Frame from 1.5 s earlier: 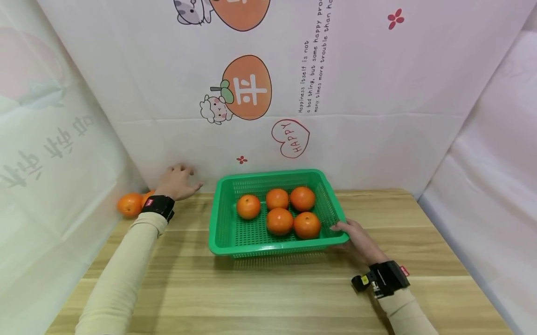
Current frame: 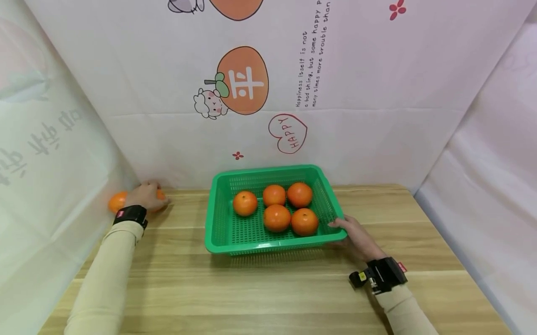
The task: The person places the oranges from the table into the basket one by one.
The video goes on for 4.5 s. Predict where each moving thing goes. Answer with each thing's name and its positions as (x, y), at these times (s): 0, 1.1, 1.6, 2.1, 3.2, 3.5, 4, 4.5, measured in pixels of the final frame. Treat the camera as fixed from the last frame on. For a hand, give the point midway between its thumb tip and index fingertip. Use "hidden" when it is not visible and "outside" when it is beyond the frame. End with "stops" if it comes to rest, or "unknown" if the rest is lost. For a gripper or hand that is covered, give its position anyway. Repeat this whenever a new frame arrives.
orange: (155, 197) (157, 198) (162, 195) (170, 191) (205, 187) (215, 193) (237, 194) (257, 195)
left hand: (169, 194) (173, 200) (176, 196) (185, 192) (221, 188) (233, 195) (254, 197) (273, 199)

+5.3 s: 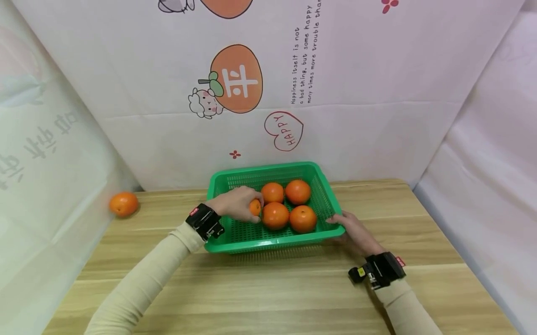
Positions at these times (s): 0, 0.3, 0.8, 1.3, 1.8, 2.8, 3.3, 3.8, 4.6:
orange: (253, 207) (253, 210) (248, 216) (246, 222) (245, 223) stops
left hand: (267, 215) (267, 217) (265, 222) (265, 226) (264, 227) (264, 226) (264, 221) (262, 207) (241, 180)

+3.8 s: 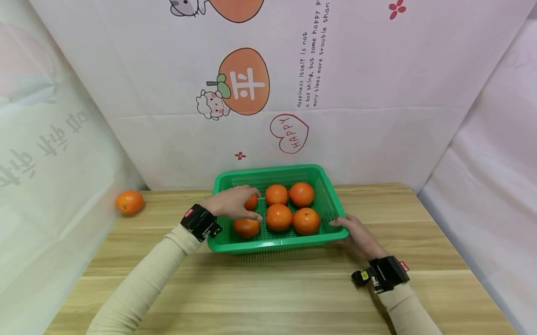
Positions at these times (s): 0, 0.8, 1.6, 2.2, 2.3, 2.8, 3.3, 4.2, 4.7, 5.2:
left hand: (266, 208) (246, 181) (209, 173) (179, 181) (175, 182) (155, 189) (146, 196) (151, 205) (151, 206) (150, 200)

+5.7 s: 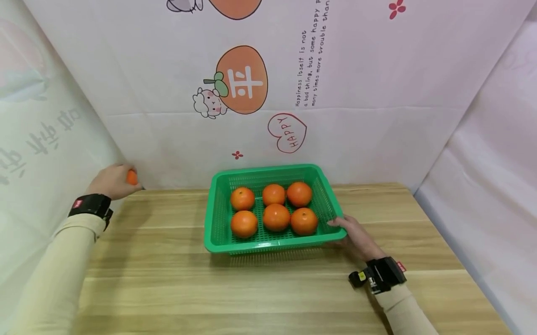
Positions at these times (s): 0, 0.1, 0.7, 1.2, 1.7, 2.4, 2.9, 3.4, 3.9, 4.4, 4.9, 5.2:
orange: (128, 178) (133, 176) (175, 169) (212, 180) (235, 195) (250, 187) (255, 185) (262, 190) (260, 196) (260, 202) (261, 209) (261, 211)
left hand: (144, 180) (148, 178) (188, 172) (228, 183) (250, 197) (266, 192) (271, 191) (277, 195) (274, 201) (274, 209) (275, 214) (274, 215)

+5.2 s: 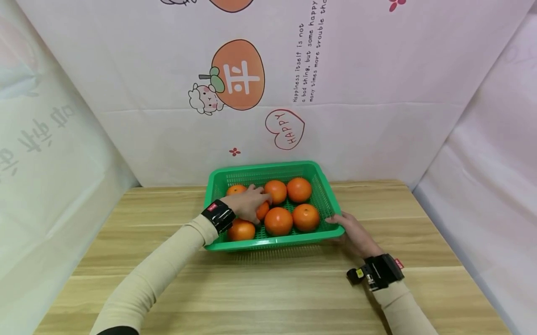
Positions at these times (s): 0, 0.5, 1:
left hand: (272, 213) (273, 214) (270, 195)

